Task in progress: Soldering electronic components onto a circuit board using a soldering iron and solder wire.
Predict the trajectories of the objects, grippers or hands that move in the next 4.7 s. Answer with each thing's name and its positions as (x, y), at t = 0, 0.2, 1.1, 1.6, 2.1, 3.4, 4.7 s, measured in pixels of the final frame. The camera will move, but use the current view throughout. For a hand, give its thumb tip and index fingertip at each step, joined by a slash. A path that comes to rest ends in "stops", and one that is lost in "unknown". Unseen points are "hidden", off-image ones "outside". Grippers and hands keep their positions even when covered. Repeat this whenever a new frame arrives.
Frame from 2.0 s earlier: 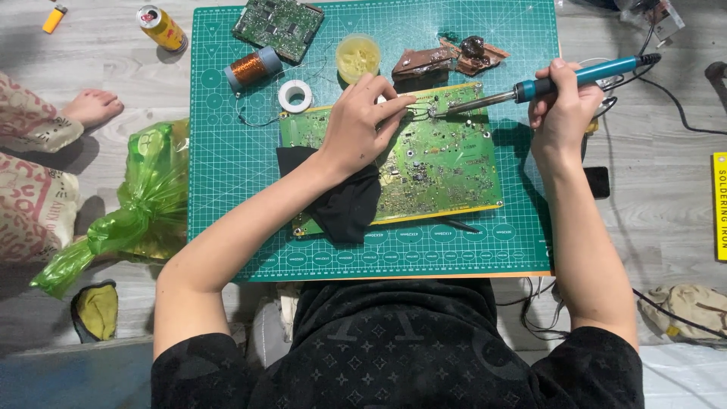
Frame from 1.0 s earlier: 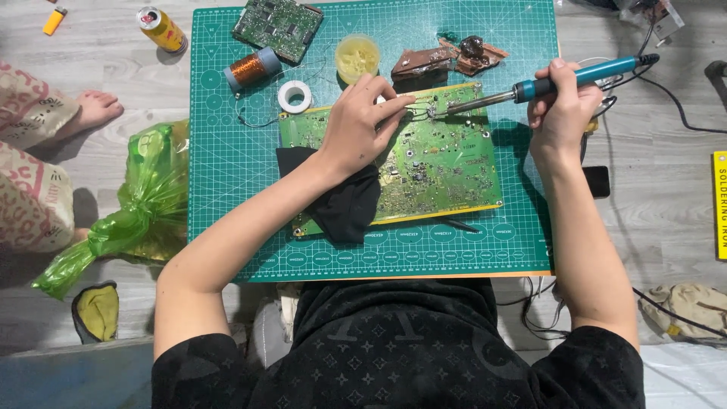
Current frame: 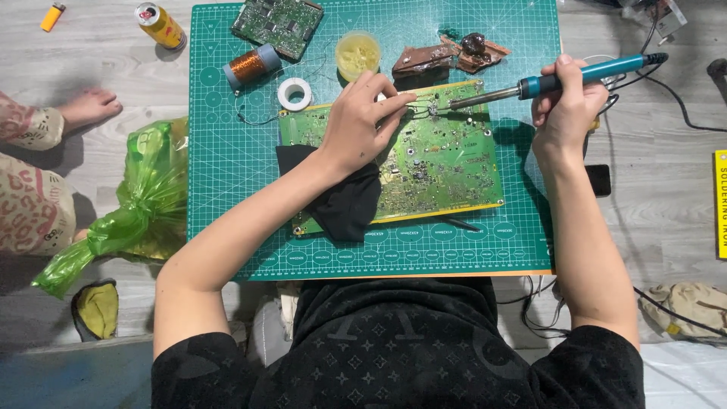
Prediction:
right hand: (566, 58)/(550, 74) (559, 59)/(545, 76) (558, 58)/(545, 74) (562, 57)/(548, 74) (560, 58)/(546, 74) (557, 58)/(545, 74) (554, 68)/(544, 74)

